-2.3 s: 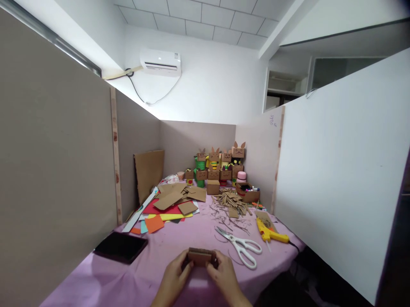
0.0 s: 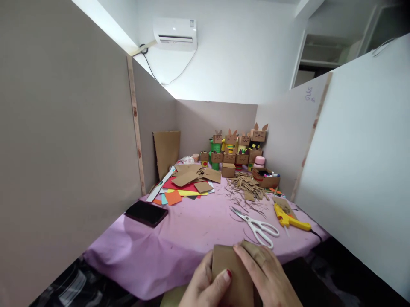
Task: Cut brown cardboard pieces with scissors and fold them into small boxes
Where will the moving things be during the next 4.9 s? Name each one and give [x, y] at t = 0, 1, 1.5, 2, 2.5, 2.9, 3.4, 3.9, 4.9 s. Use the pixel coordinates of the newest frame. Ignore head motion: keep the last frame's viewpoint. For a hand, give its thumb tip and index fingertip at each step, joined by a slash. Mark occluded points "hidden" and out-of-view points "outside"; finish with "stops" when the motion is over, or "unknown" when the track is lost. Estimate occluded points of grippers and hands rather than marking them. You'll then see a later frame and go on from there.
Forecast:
stack of brown cardboard pieces: [231, 275] [230, 260] [214, 229] [213, 229] [214, 228] [215, 229] [214, 228] [214, 228] [203, 227]
left hand: [228, 273]/[233, 251] [222, 263]/[226, 237] [211, 231]/[214, 222] [209, 226]/[211, 219] [209, 221]/[210, 224] [210, 222]/[212, 221] [212, 226]/[211, 220] [211, 226]/[209, 222] [202, 236]/[205, 223]
right hand: [248, 277]/[238, 248] [241, 279]/[250, 232] [222, 235]/[217, 229] [221, 220]/[219, 229] [223, 220]/[219, 230] [220, 227]/[219, 229] [220, 228]/[219, 228] [218, 221]/[217, 226] [199, 227]/[200, 224]

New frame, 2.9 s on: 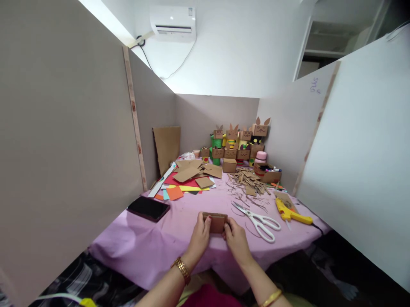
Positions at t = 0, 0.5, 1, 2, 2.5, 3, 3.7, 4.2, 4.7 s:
stack of brown cardboard pieces: [216, 223] [215, 222] [215, 222] [204, 221] [207, 222] [207, 222] [217, 226] [215, 222] [209, 221]
left hand: [212, 216]/[213, 215] [213, 220]/[212, 214] [212, 220]/[210, 216] [203, 230]/[207, 218] [203, 228]/[206, 215] [204, 227]/[207, 212] [219, 223]/[218, 217] [218, 225]/[219, 217] [206, 225]/[206, 213]
right hand: [221, 221]/[220, 223] [221, 222]/[220, 222] [220, 215]/[218, 220] [201, 222]/[201, 219] [220, 212]/[215, 206] [219, 212]/[218, 201] [229, 231]/[220, 208] [212, 217]/[209, 215] [212, 217]/[210, 215]

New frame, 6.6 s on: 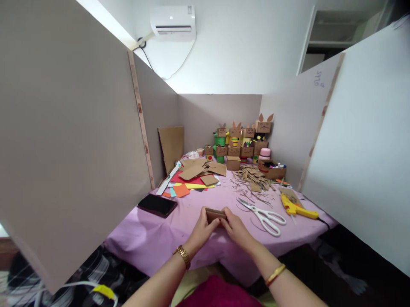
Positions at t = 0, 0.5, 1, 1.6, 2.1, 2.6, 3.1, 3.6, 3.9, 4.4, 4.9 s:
left hand: [218, 217]/[217, 213] [223, 222]/[205, 203] [218, 219]/[210, 202] [223, 215]/[206, 201] [222, 215]/[205, 203] [222, 217]/[211, 207] [221, 220]/[212, 209] stops

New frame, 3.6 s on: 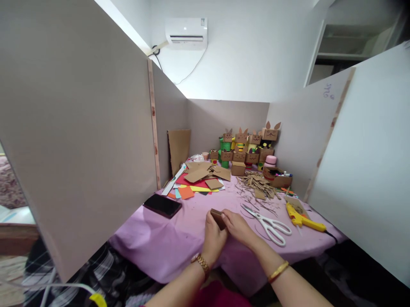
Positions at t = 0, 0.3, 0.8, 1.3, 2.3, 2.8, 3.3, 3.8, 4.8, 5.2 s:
stack of brown cardboard pieces: [218, 218] [219, 219] [219, 218] [220, 218] [238, 228] [247, 234] [247, 239] [244, 241] [243, 264] [240, 247]
left hand: [228, 223]/[219, 214] [228, 223]/[219, 212] [226, 222]/[221, 212] [226, 227]/[220, 214] [212, 209]/[224, 214] [240, 231]/[241, 242] [239, 247]/[235, 249] [242, 248]/[238, 245] [220, 237]/[249, 247] [241, 246]/[239, 234]
right hand: [219, 220]/[219, 219] [219, 218]/[220, 217] [219, 221]/[220, 218] [220, 221]/[220, 220] [243, 222]/[238, 218] [253, 231]/[248, 228] [253, 236]/[249, 232] [256, 241]/[250, 214] [255, 270]/[236, 248] [246, 247]/[236, 236]

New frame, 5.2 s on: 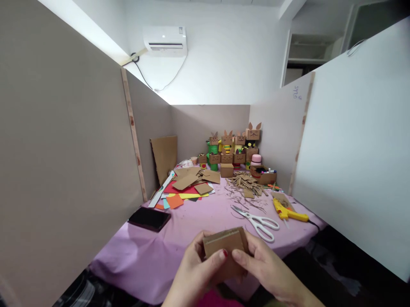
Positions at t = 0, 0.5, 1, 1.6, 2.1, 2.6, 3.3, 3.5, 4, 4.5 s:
stack of brown cardboard pieces: [225, 254] [225, 248] [229, 251] [231, 254] [233, 254] [232, 256] [236, 257] [238, 263] [234, 256] [223, 256]
left hand: [225, 254]/[225, 241] [221, 243]/[225, 237] [225, 244]/[232, 240] [228, 249]/[234, 245] [230, 252]/[233, 243] [228, 251]/[232, 245] [240, 272]/[237, 251] [236, 284]/[230, 232] [232, 270]/[229, 236] [225, 252]/[226, 246]
right hand: [231, 253]/[222, 243] [242, 275]/[226, 222] [238, 278]/[225, 226] [240, 286]/[224, 242] [240, 295]/[223, 246] [242, 292]/[221, 243] [245, 254]/[237, 244] [249, 256]/[237, 244] [245, 254]/[237, 242] [237, 246]/[232, 248]

